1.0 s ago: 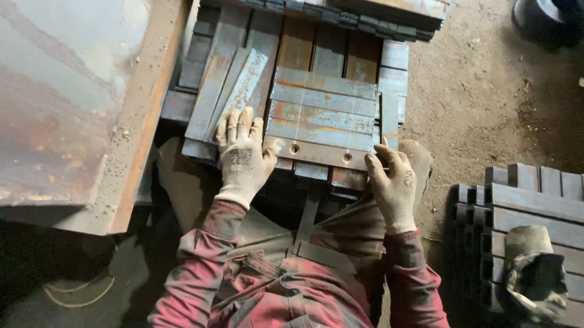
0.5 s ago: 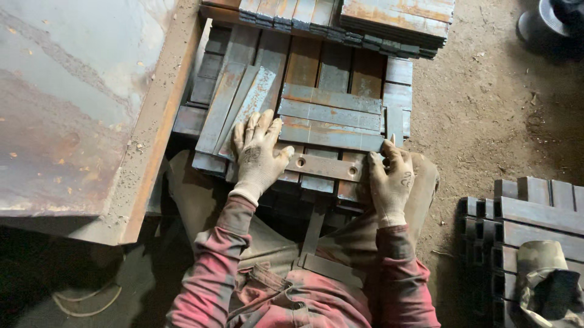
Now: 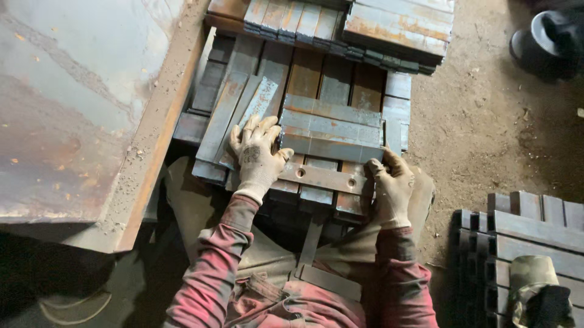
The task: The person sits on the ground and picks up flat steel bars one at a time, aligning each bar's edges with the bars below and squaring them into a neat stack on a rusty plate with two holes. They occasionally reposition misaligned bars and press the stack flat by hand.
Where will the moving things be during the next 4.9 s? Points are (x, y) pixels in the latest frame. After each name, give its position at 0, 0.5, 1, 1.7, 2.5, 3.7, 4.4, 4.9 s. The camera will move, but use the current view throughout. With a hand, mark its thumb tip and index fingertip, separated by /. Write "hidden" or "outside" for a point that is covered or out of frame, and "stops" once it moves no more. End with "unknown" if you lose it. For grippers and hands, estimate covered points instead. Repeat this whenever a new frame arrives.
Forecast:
flat steel bar: (330, 150) (332, 135) (331, 134) (336, 125) (334, 129) stops
flat steel bar: (330, 135) (331, 123) (331, 123) (336, 116) (335, 125) (335, 121) stops
flat steel bar: (330, 125) (331, 118) (331, 118) (336, 112) (335, 122) (335, 118) stops
white chalk stick: (387, 146) (385, 125) (385, 125) hidden hidden (385, 121) hidden hidden
left hand: (290, 153)/(279, 133) (303, 133)/(275, 105) (298, 139)/(279, 109) (305, 122)/(298, 80) (301, 128)/(306, 94) (291, 132)/(299, 77) (280, 104)/(285, 69) (292, 115)/(291, 72)
right hand: (373, 161)/(381, 148) (369, 143)/(383, 128) (371, 146)/(382, 130) (369, 137)/(391, 105) (376, 133)/(374, 122) (381, 132)/(379, 120) stops

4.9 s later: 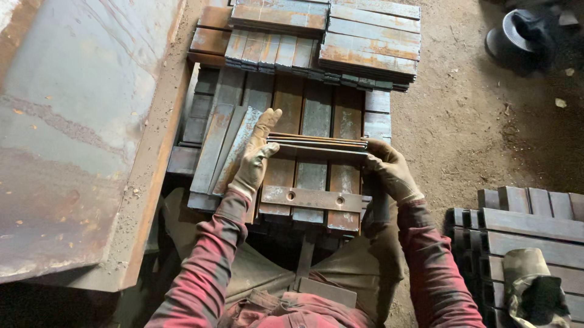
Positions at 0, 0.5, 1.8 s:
flat steel bar: (318, 153) (316, 154) (308, 168)
white chalk stick: hidden (373, 139) (361, 159)
left hand: (278, 145)/(274, 104) (261, 122)/(272, 99) (259, 122)/(271, 106)
right hand: (366, 152)/(362, 139) (361, 161)/(366, 141) (365, 177)/(356, 166)

